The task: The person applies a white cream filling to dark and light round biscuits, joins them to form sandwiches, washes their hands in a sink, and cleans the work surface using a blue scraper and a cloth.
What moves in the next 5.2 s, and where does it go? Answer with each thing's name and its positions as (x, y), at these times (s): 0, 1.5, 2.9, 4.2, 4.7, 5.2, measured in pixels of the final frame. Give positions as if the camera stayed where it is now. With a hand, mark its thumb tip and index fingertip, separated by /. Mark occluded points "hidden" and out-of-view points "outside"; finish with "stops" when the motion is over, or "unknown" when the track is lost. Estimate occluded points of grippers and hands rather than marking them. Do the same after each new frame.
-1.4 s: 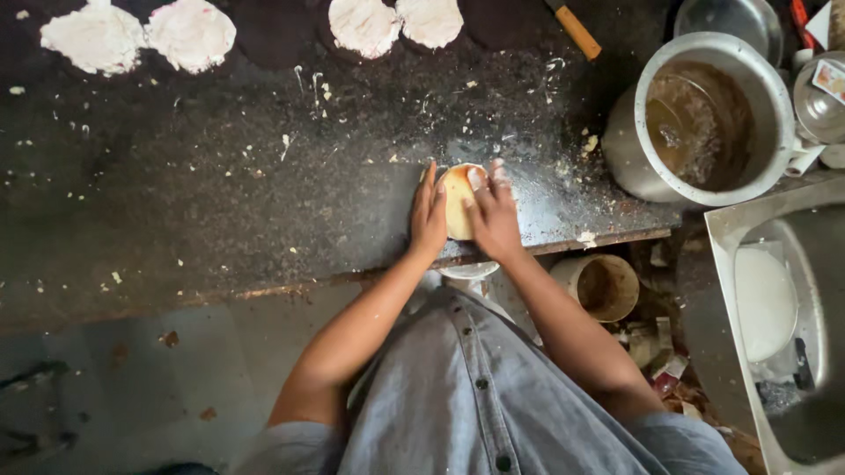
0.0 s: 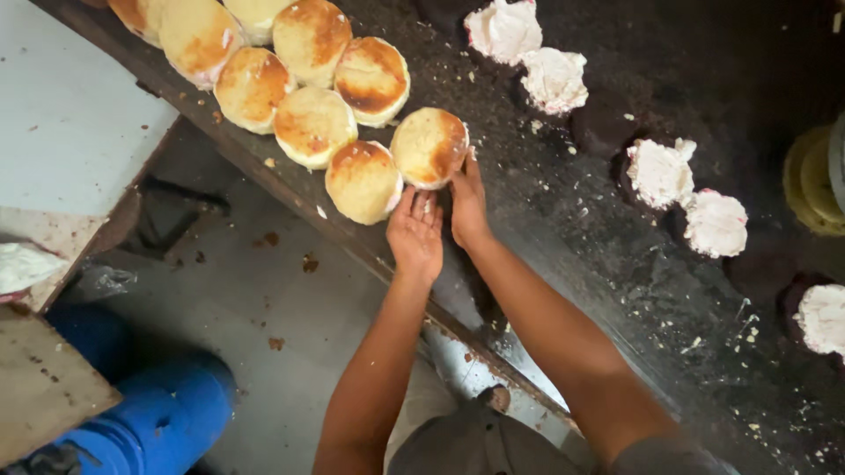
light round cream sandwich biscuit: (429, 146) (415, 11) stops
cream-topped dark biscuit: (657, 174) (657, 174) (657, 174) (657, 174) (640, 79) (568, 158)
left hand: (401, 203)/(413, 183) (524, 259)/(516, 224) (500, 287)/(470, 209) (484, 221)/(487, 179) (483, 213)/(489, 173) (474, 199)/(478, 149)
right hand: (453, 168)/(465, 149) (591, 293)/(594, 258) (609, 216)/(606, 208) (639, 128)/(640, 128) (609, 88)/(592, 80) (564, 161)/(571, 160)

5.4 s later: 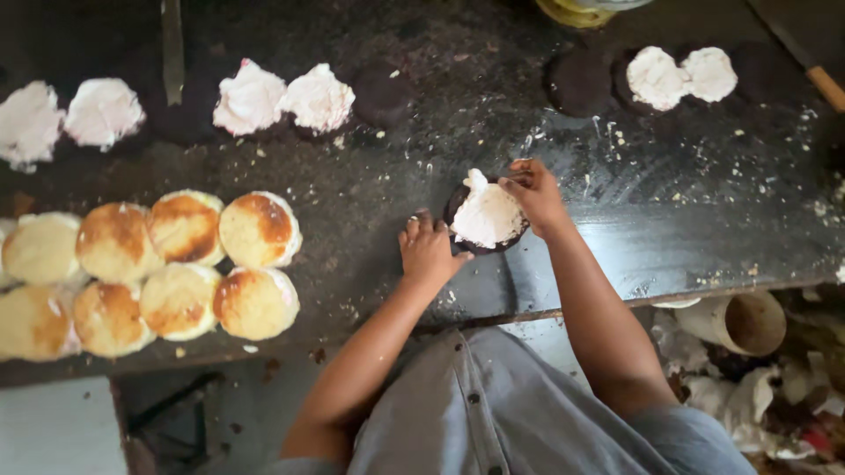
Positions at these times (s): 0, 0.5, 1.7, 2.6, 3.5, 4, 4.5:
cream-topped dark biscuit: (485, 214) (520, 182) hidden hidden hidden hidden hidden
plain dark round biscuit: (581, 82) (583, 69) (505, 206) (497, 203) (485, 200) (475, 194) (476, 192)
left hand: (466, 262)/(437, 229) (485, 236)/(460, 214) (477, 196)/(467, 179) (465, 198)/(453, 175) (444, 188)/(432, 168) (438, 190)/(432, 172) (450, 191)/(436, 171)
right hand: (503, 183)/(511, 169) (587, 87)/(595, 90) (516, 190)/(517, 179) (506, 201)/(503, 178) (505, 203)/(507, 183) (489, 190)/(487, 171) (489, 191)/(486, 170)

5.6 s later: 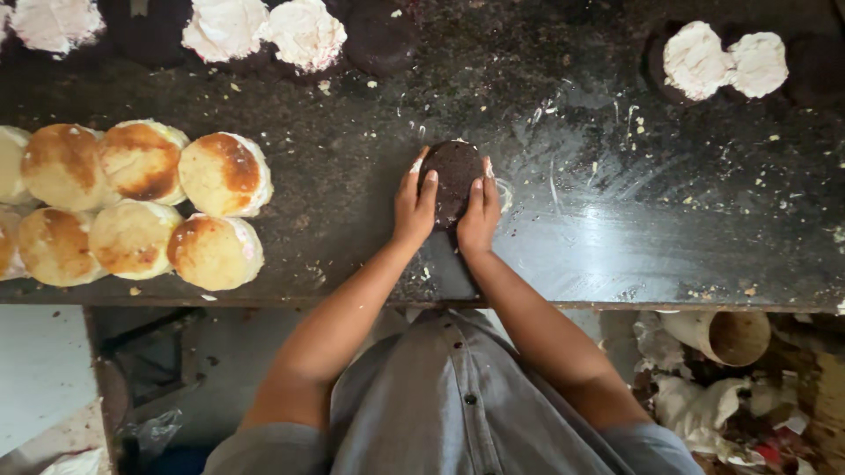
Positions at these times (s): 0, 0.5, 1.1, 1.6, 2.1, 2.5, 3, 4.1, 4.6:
plain dark round biscuit: (452, 181) (453, 185) (444, 185) (448, 183) (444, 182) (442, 178) (443, 202) (355, 299) (360, 306)
left hand: (431, 175)/(425, 152) (450, 181)/(432, 152) (444, 183)/(431, 161) (438, 169)/(433, 146) (426, 170)/(405, 145) (437, 161)/(430, 137) (448, 192)/(433, 156) (346, 323)/(366, 298) (342, 326)/(355, 305)
right hand: (479, 183)/(484, 162) (465, 200)/(486, 175) (471, 179)/(478, 155) (469, 190)/(485, 167) (485, 169)/(491, 143) (465, 185)/(478, 159) (460, 199)/(477, 168) (375, 305)/(364, 258) (376, 299)/(364, 278)

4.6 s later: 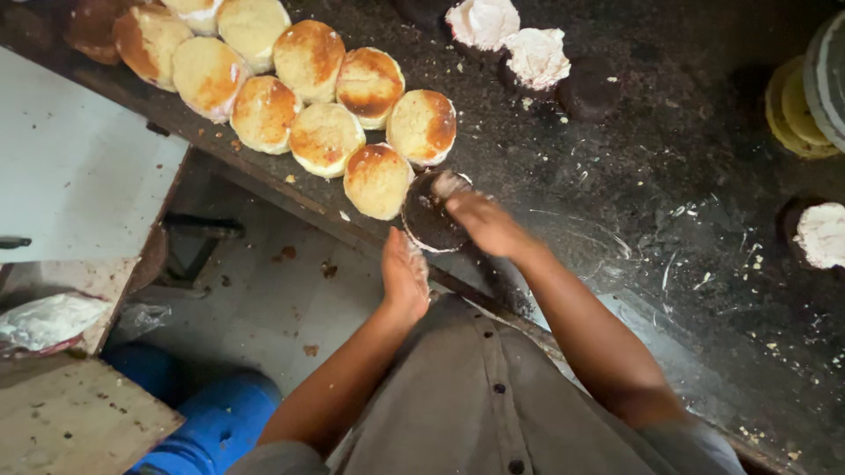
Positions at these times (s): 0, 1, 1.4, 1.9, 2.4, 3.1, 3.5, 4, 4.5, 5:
plain dark round biscuit: (437, 211) (434, 188) (374, 211) stops
cream-topped dark biscuit: (535, 61) (535, 61) (537, 36) (570, 0) (580, 139) (557, 264) (559, 220) (496, 211) (504, 213) (506, 208)
cream-topped dark biscuit: (482, 22) (482, 22) (482, 22) (492, 27) (491, 67) (478, 172) (469, 211) hidden hidden hidden
left hand: (395, 229)/(407, 219) (461, 205)/(446, 183) (433, 63)/(430, 78) (436, 37)/(447, 59) (456, 49)/(480, 63) (444, 150)/(452, 147) (434, 181)/(449, 181) (457, 179)/(455, 169) (460, 173)/(451, 155) (441, 201)/(432, 174)
right hand: (443, 217)/(430, 198) (535, 131)/(518, 133) (534, 84)/(528, 82) (556, 79)/(539, 72) (593, 189)/(569, 173) (584, 260)/(558, 231) (590, 206)/(561, 177) (516, 228)/(517, 219) (527, 216)/(535, 208) (535, 176)/(544, 167)

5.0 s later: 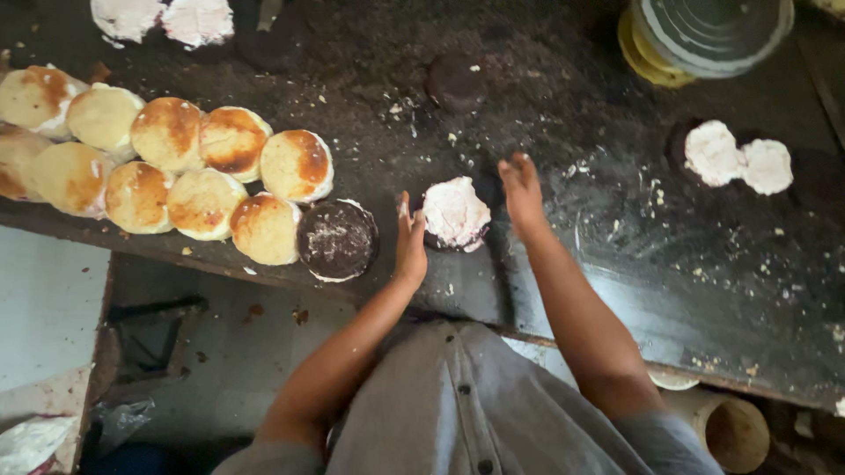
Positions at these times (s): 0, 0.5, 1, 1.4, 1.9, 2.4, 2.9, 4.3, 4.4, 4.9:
plain dark round biscuit: (457, 82) (456, 87) (454, 107) (483, 238) (494, 244) (495, 238) (499, 247) (498, 229) (498, 234) (502, 225)
left hand: (418, 217)/(405, 194) (396, 255)/(407, 234) (410, 242)/(418, 225) (454, 216)/(444, 191) (433, 202)/(427, 187) (427, 208)/(426, 189) (456, 205)/(450, 186) (447, 218)/(433, 201) (448, 229)/(424, 210) (446, 214)/(426, 196)
right hand: (504, 168)/(511, 157) (474, 102)/(489, 101) (465, 133)/(466, 114) (481, 213)/(489, 183) (452, 233)/(460, 193) (442, 239)/(447, 201) (475, 195)/(475, 198) (483, 239)/(480, 236) (487, 224)/(480, 226) (472, 263)/(477, 241)

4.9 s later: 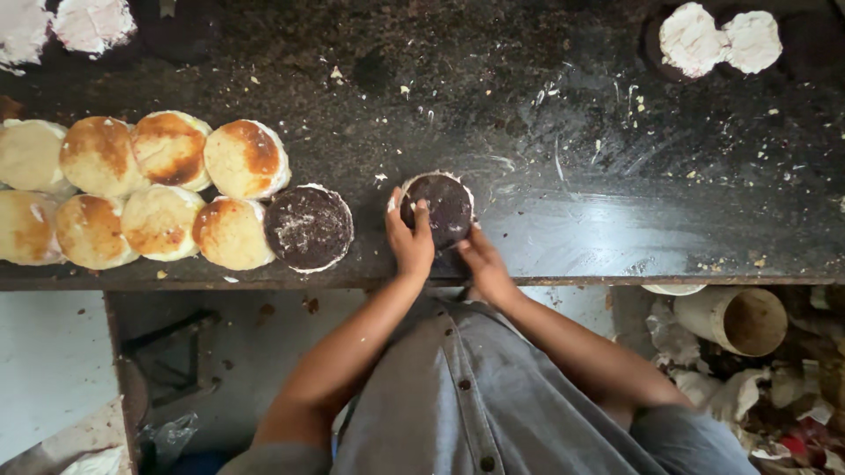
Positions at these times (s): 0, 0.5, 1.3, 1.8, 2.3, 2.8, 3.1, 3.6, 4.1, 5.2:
plain dark round biscuit: (436, 210) (436, 208) (441, 204) (442, 204) (443, 210) (454, 208) (457, 213) (445, 233) (441, 214) (447, 210)
left hand: (421, 202)/(398, 189) (422, 204)/(386, 185) (431, 213)/(399, 190) (429, 211)/(403, 188) (428, 213)/(402, 198) (413, 208)/(413, 190) (415, 200)/(414, 179) (419, 222)/(409, 199) (404, 204)/(397, 179) (412, 210)/(390, 189)
right hand: (462, 244)/(463, 220) (487, 182)/(473, 174) (488, 192)/(489, 173) (483, 198)/(482, 184) (494, 203)/(508, 182) (423, 216)/(432, 172) (437, 211)/(428, 196) (484, 225)/(490, 203) (484, 208)/(492, 188) (497, 215)/(507, 192)

